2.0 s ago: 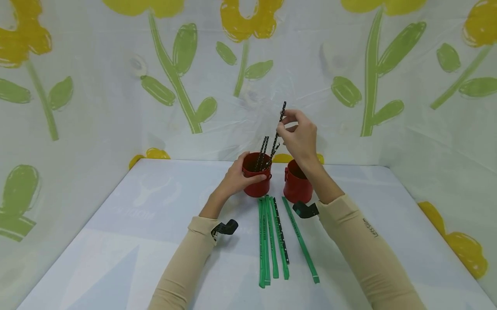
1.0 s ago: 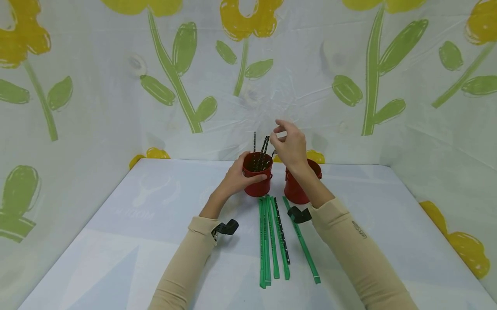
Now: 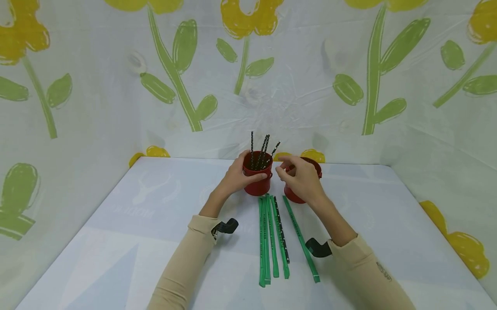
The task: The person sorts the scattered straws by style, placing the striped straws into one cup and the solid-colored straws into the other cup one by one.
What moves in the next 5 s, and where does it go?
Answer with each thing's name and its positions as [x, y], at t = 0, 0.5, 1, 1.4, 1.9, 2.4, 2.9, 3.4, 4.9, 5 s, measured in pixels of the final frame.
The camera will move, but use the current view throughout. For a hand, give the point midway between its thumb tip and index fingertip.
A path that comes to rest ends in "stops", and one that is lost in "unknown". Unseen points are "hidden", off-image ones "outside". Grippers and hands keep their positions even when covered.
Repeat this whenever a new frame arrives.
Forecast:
right hand: [276, 164] [277, 180] [273, 190] [273, 200] [274, 207] stops

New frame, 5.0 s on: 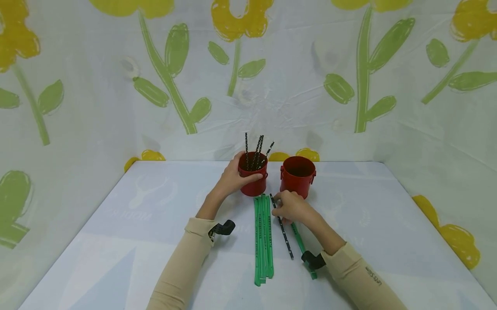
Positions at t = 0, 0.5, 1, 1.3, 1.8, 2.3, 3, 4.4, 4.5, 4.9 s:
black striped straw: [281, 226] [279, 207] [277, 164] [272, 142] [267, 132] [259, 146] [265, 149] stops
left hand: [250, 163] [251, 163] [250, 162] [251, 162] [251, 162] [251, 162] [251, 162] [250, 162] [250, 162] [250, 152]
right hand: [271, 209] [271, 188] [276, 149] [273, 127] [268, 117] [264, 126] [267, 138] [291, 165] [292, 164] unknown

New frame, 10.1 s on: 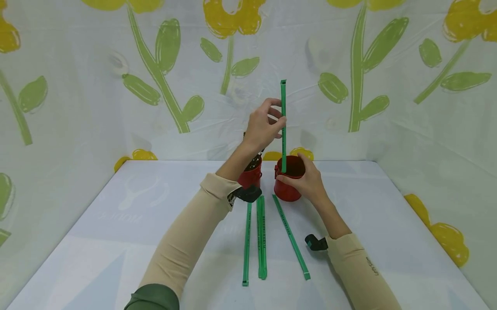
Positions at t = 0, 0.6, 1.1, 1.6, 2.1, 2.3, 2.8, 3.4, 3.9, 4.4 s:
green wrapped straw: [283, 126] [291, 139] [293, 151] stops
left hand: [284, 111] [291, 126] [291, 130] [283, 138] [275, 153] [273, 157] [265, 170] [255, 181] [252, 194] [249, 208]

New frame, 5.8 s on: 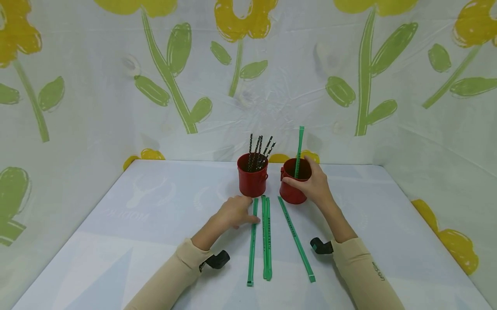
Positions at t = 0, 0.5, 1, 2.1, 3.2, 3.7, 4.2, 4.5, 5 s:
green wrapped straw: [253, 242] [242, 240] [237, 237] [239, 224] [252, 208] [259, 196] [270, 185] [277, 178] [287, 163]
left hand: [254, 216] [255, 215] [254, 216] [254, 203] [259, 188] [263, 177] [272, 166] [278, 162] [288, 146]

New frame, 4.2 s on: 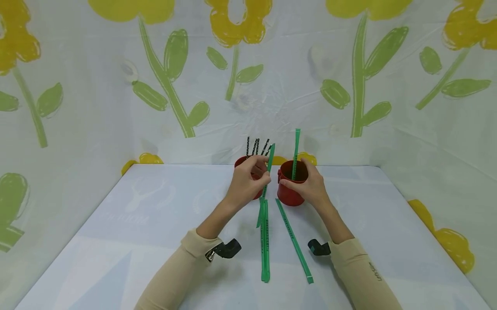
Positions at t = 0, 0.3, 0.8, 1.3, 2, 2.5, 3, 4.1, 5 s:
green wrapped straw: [266, 186] [272, 179] [282, 164] [293, 154] [297, 142] [297, 137] [296, 145] [303, 155] [303, 155]
left hand: [267, 168] [274, 163] [283, 148] [295, 136] [299, 123] [298, 119] [296, 128] [291, 133] [269, 162]

